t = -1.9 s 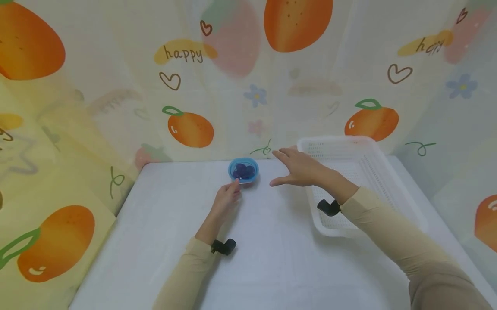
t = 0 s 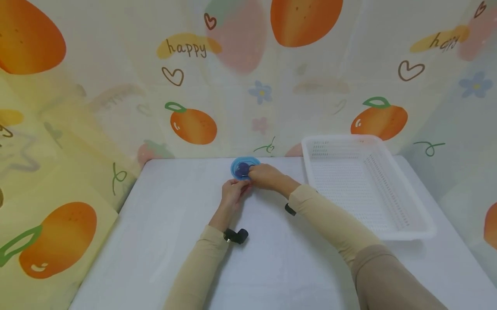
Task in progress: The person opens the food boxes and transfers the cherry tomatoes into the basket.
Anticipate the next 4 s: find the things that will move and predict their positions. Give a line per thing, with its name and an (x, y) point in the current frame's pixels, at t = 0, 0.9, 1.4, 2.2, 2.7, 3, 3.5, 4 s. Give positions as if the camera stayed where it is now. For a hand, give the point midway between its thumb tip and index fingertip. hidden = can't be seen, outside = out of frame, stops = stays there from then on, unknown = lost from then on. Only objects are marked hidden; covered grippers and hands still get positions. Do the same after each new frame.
blue plastic lid: (245, 168) (246, 168) (243, 163) (244, 166) (243, 165) (244, 164) (249, 155) (262, 150)
right hand: (249, 180) (247, 180) (247, 170) (248, 174) (248, 172) (250, 168) (254, 158) (265, 151)

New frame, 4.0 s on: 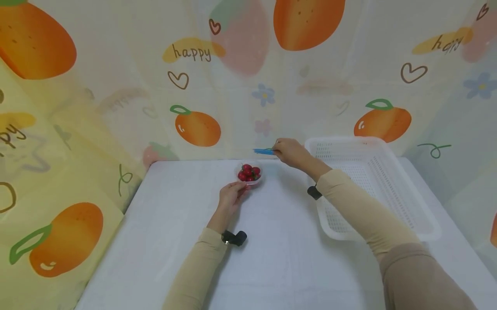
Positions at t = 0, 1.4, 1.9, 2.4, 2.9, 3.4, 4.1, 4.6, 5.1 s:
blue plastic lid: (265, 152) (282, 177) (282, 177) (278, 180) (279, 182) stops
right hand: (269, 153) (282, 168) (281, 166) (275, 167) (279, 169) (278, 171) (279, 170) (268, 167) (254, 165)

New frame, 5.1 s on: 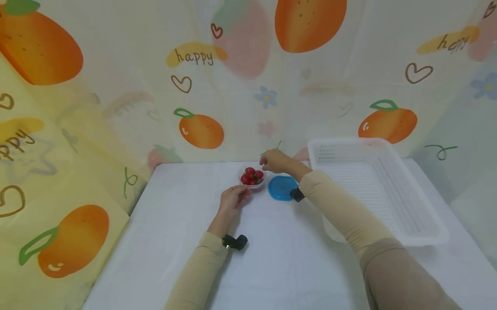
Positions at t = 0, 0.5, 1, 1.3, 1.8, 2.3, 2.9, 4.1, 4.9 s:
red cherry tomato: hidden hidden hidden hidden (249, 172) (255, 161) (286, 142) (321, 161) (322, 168)
right hand: (257, 167) (244, 175) (246, 179) (245, 178) (245, 175) (249, 164) (277, 145) (315, 162) (320, 160)

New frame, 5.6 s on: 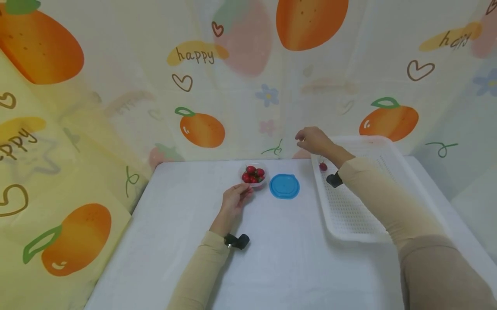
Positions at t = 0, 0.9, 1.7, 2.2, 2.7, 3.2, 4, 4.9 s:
red cherry tomato: (260, 172) (260, 172) (257, 172) (257, 170) (257, 167) (257, 165) (273, 144) (323, 138)
right hand: (292, 142) (254, 167) (254, 174) (252, 173) (253, 172) (252, 169) (267, 150) (314, 143)

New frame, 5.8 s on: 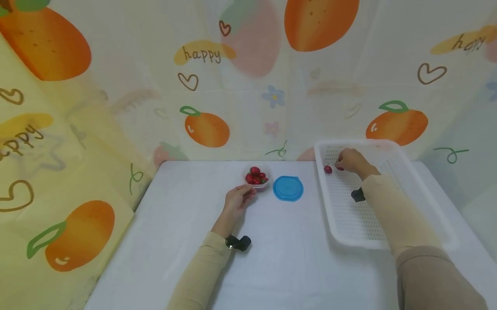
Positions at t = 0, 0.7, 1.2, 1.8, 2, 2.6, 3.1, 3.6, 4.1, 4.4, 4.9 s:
right hand: (332, 166) (331, 164) (326, 151) (297, 143) (285, 146) (257, 161) (250, 170) stops

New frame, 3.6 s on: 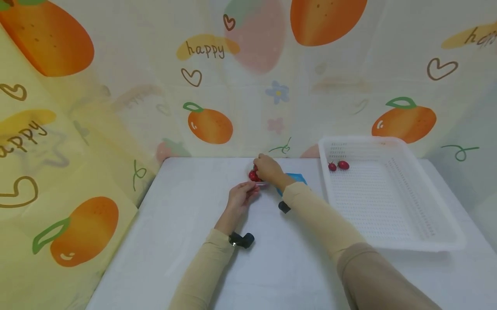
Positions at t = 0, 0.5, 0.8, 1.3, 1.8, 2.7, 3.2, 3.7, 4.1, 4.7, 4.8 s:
red cherry tomato: (256, 168) hidden hidden hidden (260, 162) (268, 146) (285, 135) (307, 134) (327, 136) (346, 145) (349, 149)
right hand: (253, 169) (252, 169) (251, 169) (253, 167) (257, 165) (263, 148) (277, 139) (299, 136) (319, 137) (340, 147) (342, 149)

